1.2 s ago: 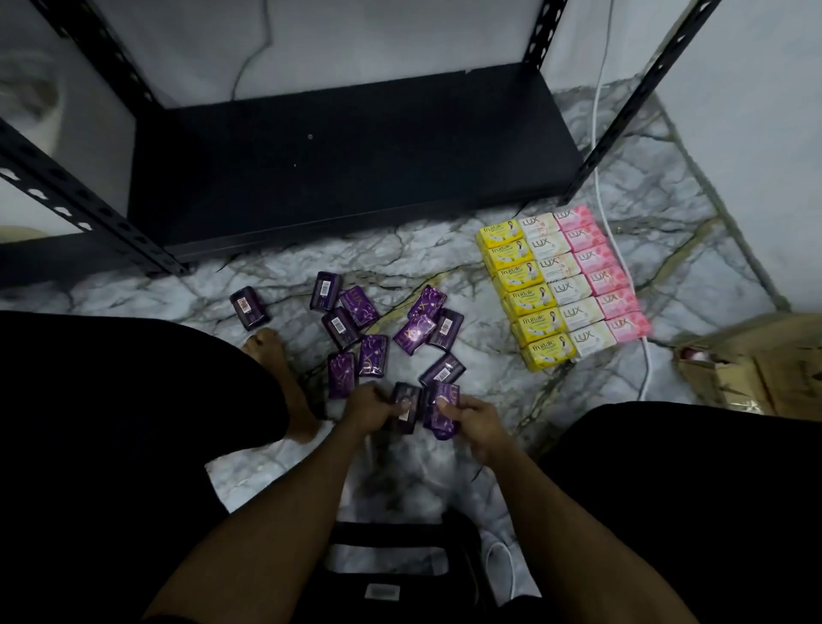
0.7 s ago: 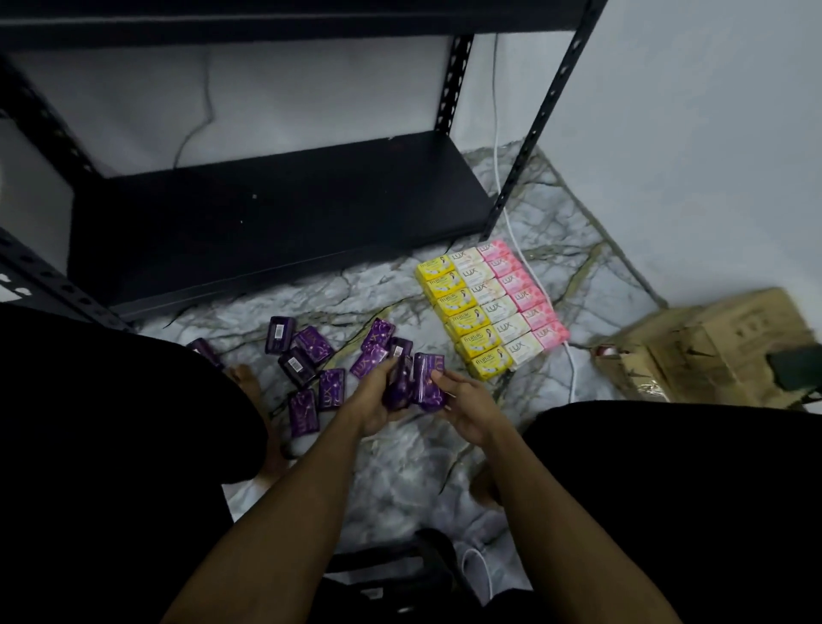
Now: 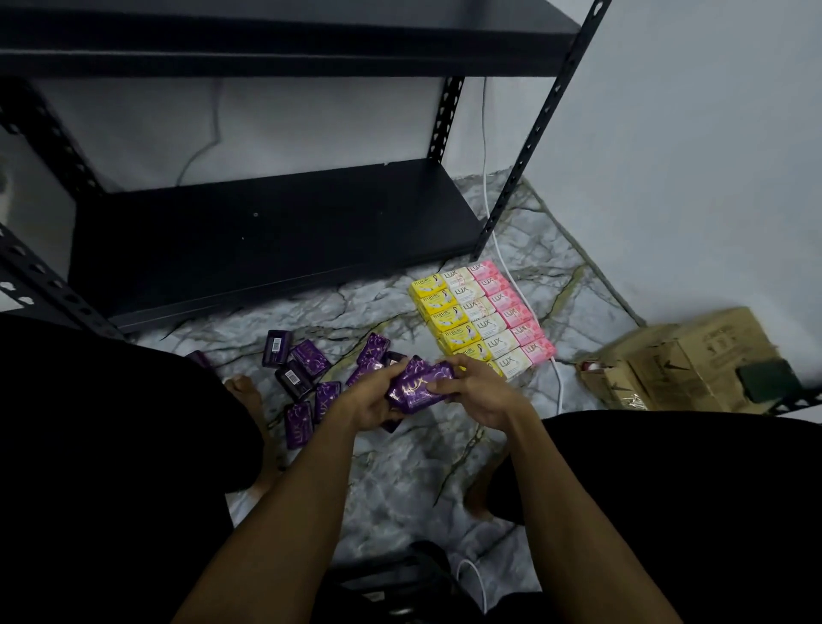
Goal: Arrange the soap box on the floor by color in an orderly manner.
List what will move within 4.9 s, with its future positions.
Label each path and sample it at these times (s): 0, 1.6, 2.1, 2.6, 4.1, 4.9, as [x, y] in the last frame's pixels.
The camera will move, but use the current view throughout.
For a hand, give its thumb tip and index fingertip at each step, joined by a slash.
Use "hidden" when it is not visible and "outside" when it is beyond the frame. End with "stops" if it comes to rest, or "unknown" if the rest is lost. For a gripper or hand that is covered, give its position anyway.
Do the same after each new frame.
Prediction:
purple Lux soap bar: [425, 386] [394, 307] [401, 296] stops
purple Lux soap bar: [406, 378] [394, 313] hidden hidden hidden hidden
purple Lux soap bar: [363, 377] [363, 377] [363, 377] [363, 377] [402, 369] [415, 347]
purple Lux soap bar: [374, 350] [374, 350] [374, 350] [374, 350] [384, 374] [402, 362]
left hand: [410, 363]/[422, 377] [390, 305]/[385, 304] [395, 297]/[395, 297] [380, 314]/[375, 315] [380, 382]/[388, 371] [402, 350]/[414, 354]
right hand: [427, 391]/[433, 370] [391, 307]/[395, 310] unknown

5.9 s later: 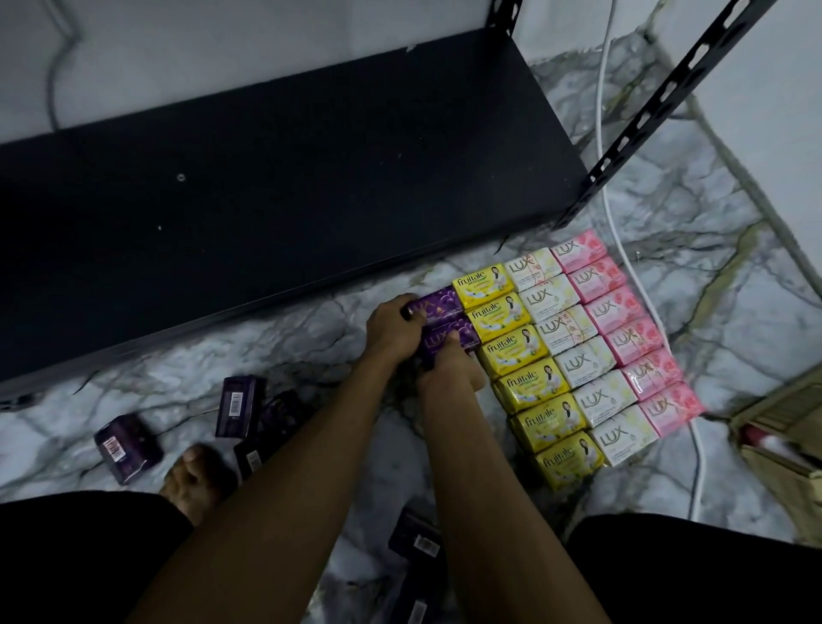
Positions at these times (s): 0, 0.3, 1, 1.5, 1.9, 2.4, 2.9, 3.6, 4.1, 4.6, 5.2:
purple Lux soap bar: [304, 554] [301, 552] [294, 547] [344, 552] [421, 532] [466, 470] [471, 409] [461, 378] stops
purple Lux soap bar: hidden hidden [232, 585] [274, 587] [398, 600] [458, 514] [464, 429] hidden hidden hidden hidden
left hand: [418, 305]/[416, 290] [405, 325]/[396, 311] [270, 532]/[251, 518] [312, 534]/[309, 510] [398, 508]/[411, 496] [463, 452]/[454, 439] [440, 387]/[444, 396] [429, 343]/[427, 335] [431, 347]/[419, 342] [431, 344]/[422, 347] [372, 364]/[370, 355]
right hand: [443, 328]/[443, 343] [448, 328]/[445, 360] [291, 538]/[319, 501] [353, 526]/[356, 528] [435, 505]/[420, 505] [479, 450]/[461, 441] [483, 398]/[465, 394] [465, 362]/[453, 377] unknown

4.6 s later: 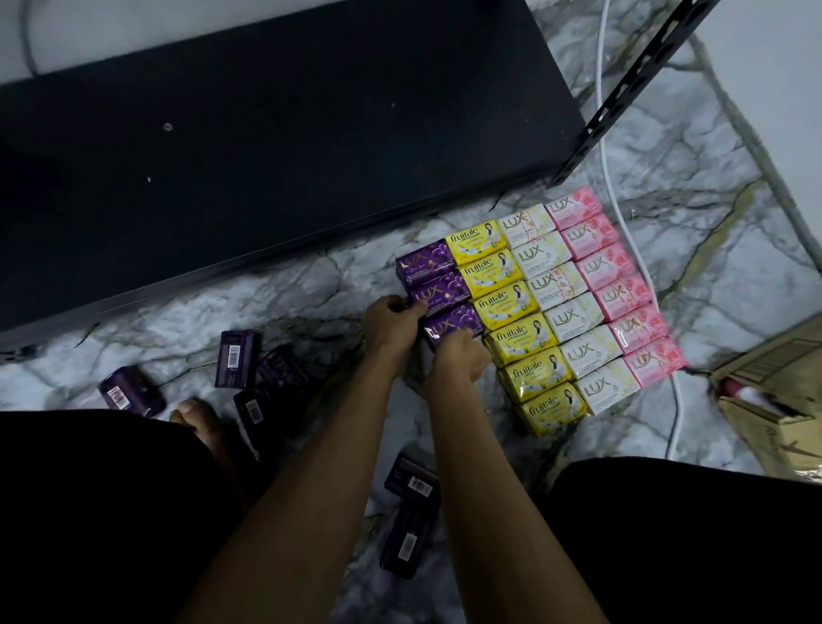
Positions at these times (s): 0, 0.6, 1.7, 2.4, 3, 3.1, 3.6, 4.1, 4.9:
purple Lux soap bar: [281, 371] [281, 371] [349, 389] [498, 499] [523, 441] [515, 432] [506, 433] [479, 432] [466, 358]
purple Lux soap bar: [256, 412] [256, 412] [299, 402] [444, 438] [470, 414] [479, 438] [500, 463] [472, 452] hidden
left hand: [423, 299]/[415, 303] [365, 317]/[363, 309] [297, 398]/[306, 399] [428, 428]/[449, 434] [467, 425]/[459, 386] [475, 412]/[476, 399] [483, 434]/[475, 403] [459, 434]/[446, 420] [436, 343]/[437, 332]
right hand: [461, 333]/[448, 344] [454, 351]/[443, 364] [351, 402]/[346, 392] [507, 513]/[524, 479] [539, 464]/[565, 458] [525, 458]/[539, 447] [532, 450]/[547, 427] [483, 435]/[476, 431] [472, 352]/[466, 372]

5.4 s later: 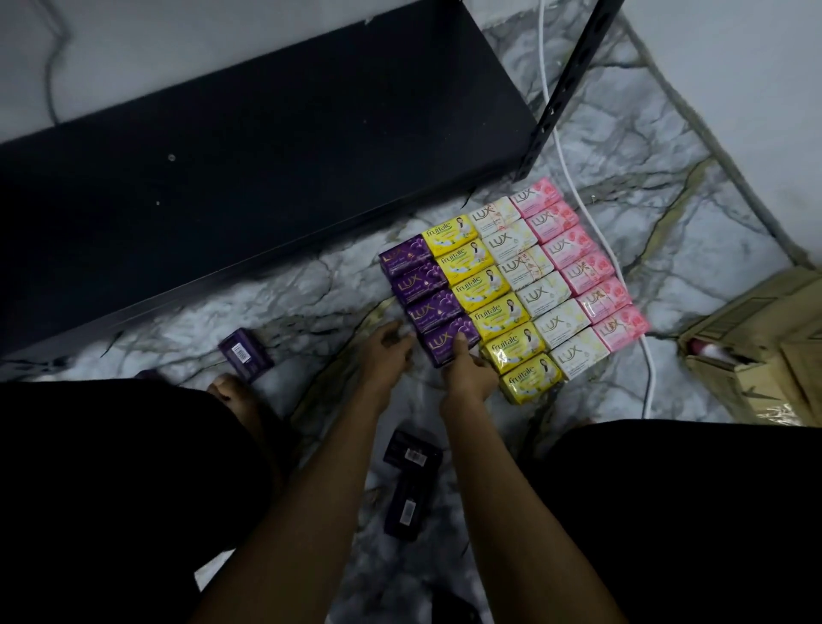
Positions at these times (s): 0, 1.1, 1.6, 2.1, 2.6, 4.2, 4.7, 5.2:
purple Lux soap bar: [414, 454] [447, 446] [462, 439] [461, 418] [439, 416] [467, 369] stops
purple Lux soap bar: [407, 509] [394, 455] [421, 419] [412, 426] [428, 452] hidden hidden hidden
left hand: [414, 334]/[410, 332] [398, 439]/[401, 439] [419, 388]/[425, 380] [409, 392]/[414, 385] [436, 412]/[426, 397] [435, 347]/[435, 350] [441, 350]/[436, 350] [323, 385]/[327, 385]
right hand: [457, 338]/[454, 358] [455, 442]/[446, 445] [454, 428]/[479, 441] [485, 436]/[465, 435] [461, 433]/[439, 437] [462, 374]/[450, 377] unknown

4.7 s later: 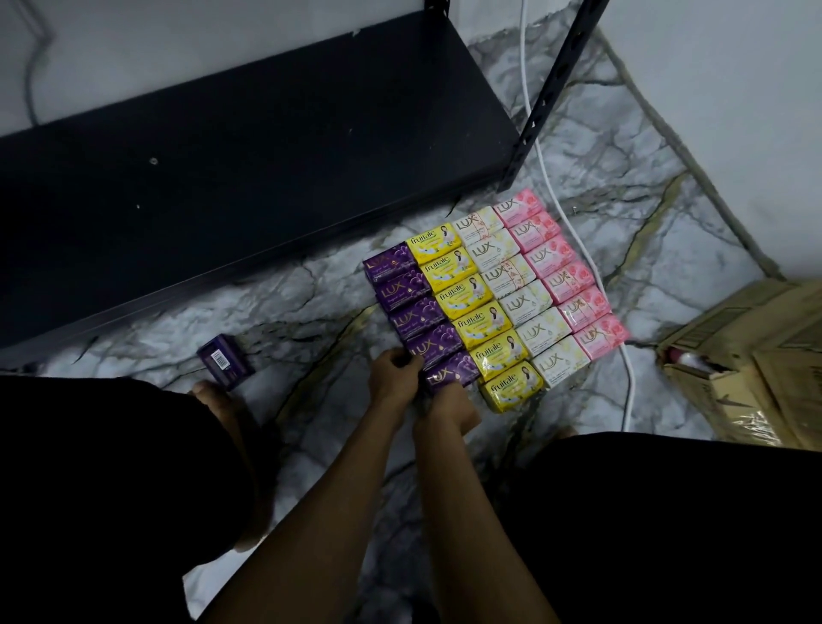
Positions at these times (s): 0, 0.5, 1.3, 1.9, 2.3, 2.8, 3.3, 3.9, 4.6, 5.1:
purple Lux soap bar: [225, 362] [225, 362] [225, 363] [351, 441] [417, 425] [491, 417] [465, 485] [464, 468] [464, 408] [465, 403]
purple Lux soap bar: hidden [92, 415] [77, 409] [286, 427] [367, 452] [444, 476] [445, 526] [456, 515] hidden hidden
left hand: [423, 357]/[419, 357] [303, 393]/[307, 392] [130, 407]/[99, 400] [317, 408]/[313, 425] [347, 384]/[390, 429] [416, 389]/[458, 431] [457, 432]/[466, 462] [458, 423]/[473, 459] [427, 373]/[418, 380] [439, 372]/[418, 361]

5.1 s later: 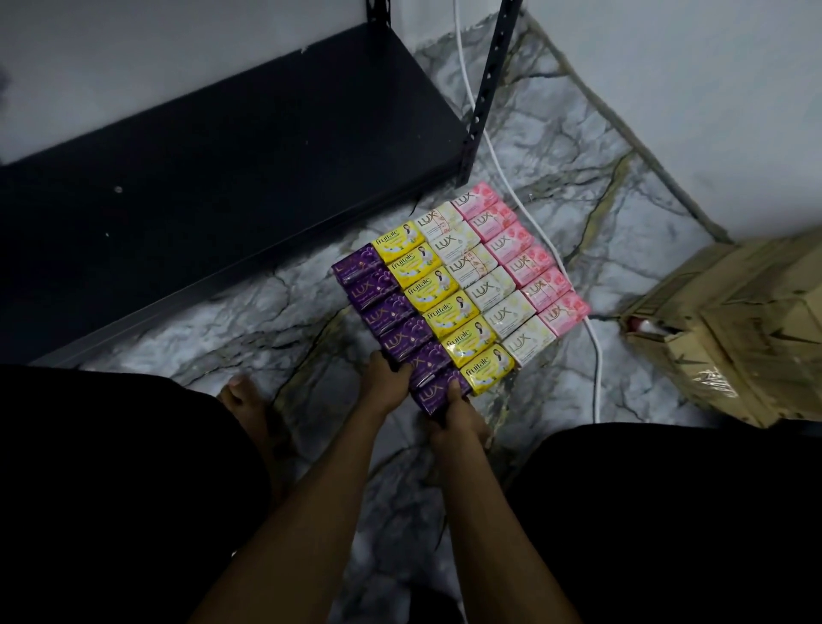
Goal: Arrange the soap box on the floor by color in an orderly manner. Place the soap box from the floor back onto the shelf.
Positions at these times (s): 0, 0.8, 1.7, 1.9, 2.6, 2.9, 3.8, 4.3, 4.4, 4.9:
purple Lux soap bar: [442, 390] [447, 401] [447, 401] [447, 401] [444, 390] [447, 390] [239, 352] hidden hidden hidden
yellow Fruitale soap bar: [488, 367] [488, 367] [488, 367] [488, 367] [488, 365] [488, 364] [334, 332] hidden hidden hidden
left hand: [414, 363]/[395, 356] [414, 405]/[416, 400] [431, 417]/[435, 406] [448, 424]/[449, 418] [457, 395]/[442, 406] [462, 393]/[448, 402] [235, 378]/[223, 340] unknown
right hand: [446, 382]/[440, 387] [438, 409]/[437, 400] [494, 408]/[494, 400] [494, 416]/[497, 409] [478, 365]/[483, 373] [470, 360]/[481, 377] [320, 347]/[312, 330] unknown

